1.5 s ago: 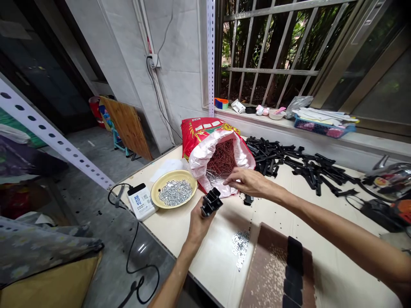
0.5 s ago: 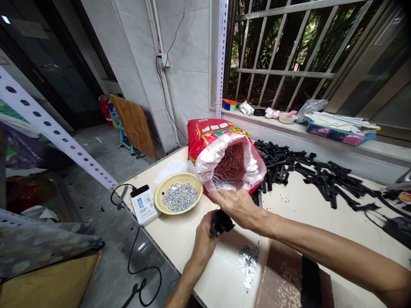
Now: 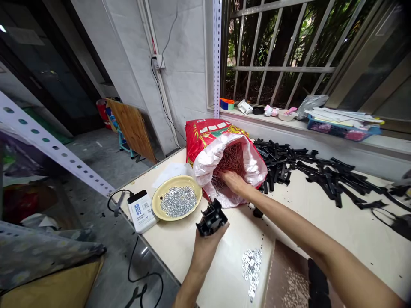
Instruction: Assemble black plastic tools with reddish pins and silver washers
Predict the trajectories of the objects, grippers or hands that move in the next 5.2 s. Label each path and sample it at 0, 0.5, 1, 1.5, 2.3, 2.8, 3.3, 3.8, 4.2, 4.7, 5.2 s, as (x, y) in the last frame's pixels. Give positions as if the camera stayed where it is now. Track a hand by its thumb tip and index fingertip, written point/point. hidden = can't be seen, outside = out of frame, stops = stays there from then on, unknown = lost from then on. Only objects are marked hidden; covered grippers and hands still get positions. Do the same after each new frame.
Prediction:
bunch of black plastic tools: (211, 219) (207, 214) (211, 217) (211, 212) (217, 212) (210, 211) (212, 208) (217, 208) (222, 212) (228, 217) (224, 216)
left hand: (228, 224)/(221, 217) (226, 220)/(220, 213) (228, 222)/(223, 218) (226, 219)/(221, 219) (228, 222)/(223, 213) (225, 216)/(218, 211) (227, 216)/(219, 209) (226, 217)/(218, 204) (220, 224)/(220, 206) (235, 227)/(232, 208) (238, 225)/(230, 214)
right hand: (225, 178)/(220, 178) (239, 187)/(241, 178) (230, 185)/(228, 186) (235, 183)/(232, 180) (239, 195)/(237, 198) (228, 181)/(229, 182) (235, 183)/(232, 179) (247, 169)/(241, 162) (247, 212)/(236, 208) (238, 209)/(234, 208) (229, 196)/(216, 188)

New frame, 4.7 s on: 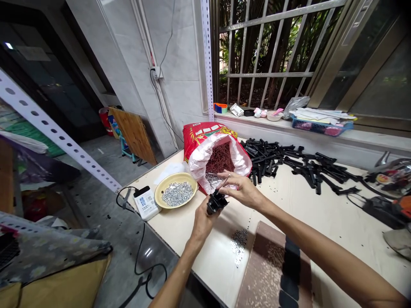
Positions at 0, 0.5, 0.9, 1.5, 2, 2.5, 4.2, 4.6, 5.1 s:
bunch of black plastic tools: (216, 202) (213, 201) (205, 197) (214, 196) (216, 191) (221, 188) (294, 203) stops
black plastic tool with pin: hidden hidden hidden hidden hidden hidden hidden (308, 240) (299, 262)
left hand: (221, 208)/(220, 195) (223, 206)/(218, 199) (217, 202)/(212, 198) (223, 204)/(218, 196) (221, 187)/(221, 188) (230, 190)/(225, 184) (324, 250)/(358, 241) (239, 249)/(238, 249) (243, 261)/(242, 262)
right hand: (220, 191)/(218, 191) (213, 181)/(203, 176) (223, 191)/(225, 195) (215, 185)/(216, 180) (225, 184)/(216, 192) (223, 183)/(219, 186) unknown

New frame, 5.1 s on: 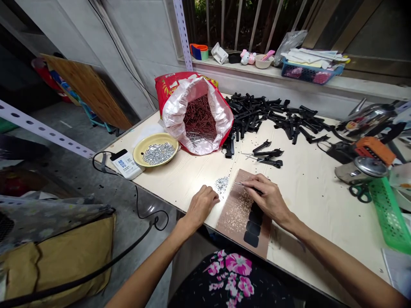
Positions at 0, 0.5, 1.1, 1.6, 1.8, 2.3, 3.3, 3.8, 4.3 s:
black plastic tool with pin: (262, 192) (256, 194) (267, 198) (270, 198) (273, 198) (285, 202) (311, 199) (307, 207) (303, 214)
left hand: (220, 199)/(220, 201) (222, 185)/(222, 186) (234, 182)/(232, 180) (238, 181)/(236, 181) (240, 181)/(239, 181) (249, 184)/(248, 184) (256, 190)/(257, 181) (252, 195)/(254, 182) (251, 195)/(255, 181)
right hand: (249, 188)/(241, 183) (236, 191)/(228, 185) (244, 190)/(240, 187) (245, 189)/(243, 187) (248, 188)/(245, 188) (258, 190)/(253, 188) (279, 192)/(275, 193) unknown

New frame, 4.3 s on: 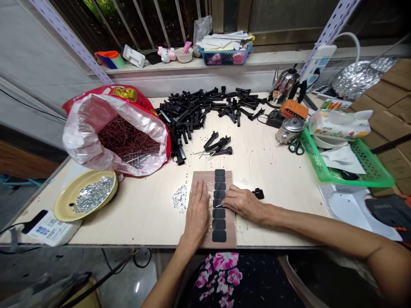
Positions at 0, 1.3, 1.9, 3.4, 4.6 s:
black plastic tool with pin: (247, 198) hidden (276, 176) stops
black plastic tool with pin: hidden hidden (202, 156) (206, 201) (222, 197)
left hand: (208, 197)/(208, 182) (165, 198)/(168, 190) (170, 209)/(173, 205) (178, 199)/(179, 194) (195, 193)/(196, 189)
right hand: (225, 202)/(226, 206) (198, 150)/(202, 152) (196, 156)/(192, 154) (191, 199)/(186, 198) (208, 193)/(204, 193)

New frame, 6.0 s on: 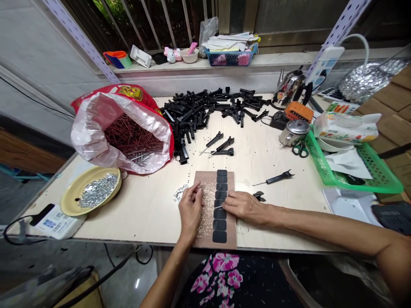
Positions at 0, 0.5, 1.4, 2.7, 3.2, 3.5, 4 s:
black plastic tool with pin: (249, 199) (278, 173) (269, 168) stops
black plastic tool with pin: hidden hidden (227, 142) (212, 188) (220, 187) (222, 184) (223, 184)
left hand: (201, 190)/(199, 182) (200, 190)/(198, 183) (171, 201)/(174, 197) (175, 193)/(176, 191) (186, 191)/(187, 188) (188, 190)/(189, 188) (192, 190)/(193, 190)
right hand: (227, 201)/(226, 205) (251, 174)/(253, 177) (213, 145)/(207, 139) (191, 193)/(185, 191) (200, 189)/(196, 189) (201, 188)/(199, 189) (203, 188)/(202, 190)

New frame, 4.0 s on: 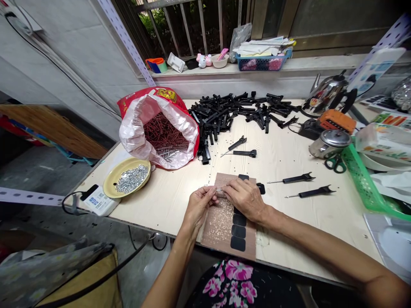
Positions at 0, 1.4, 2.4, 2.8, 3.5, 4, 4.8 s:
black plastic tool with pin: (247, 189) (255, 196) (276, 192) (278, 200) (275, 228) (269, 219) (270, 213)
left hand: (217, 190)/(216, 190) (225, 190)/(224, 190) (223, 193)/(226, 188) (229, 223)/(231, 217) (224, 224)/(225, 223) (231, 211)/(229, 209) (233, 207)/(232, 205)
right hand: (227, 190)/(225, 191) (233, 193)/(232, 193) (255, 189)/(251, 188) (261, 200)/(257, 190) (256, 225)/(245, 217) (251, 216)/(242, 209) (245, 210)/(243, 206)

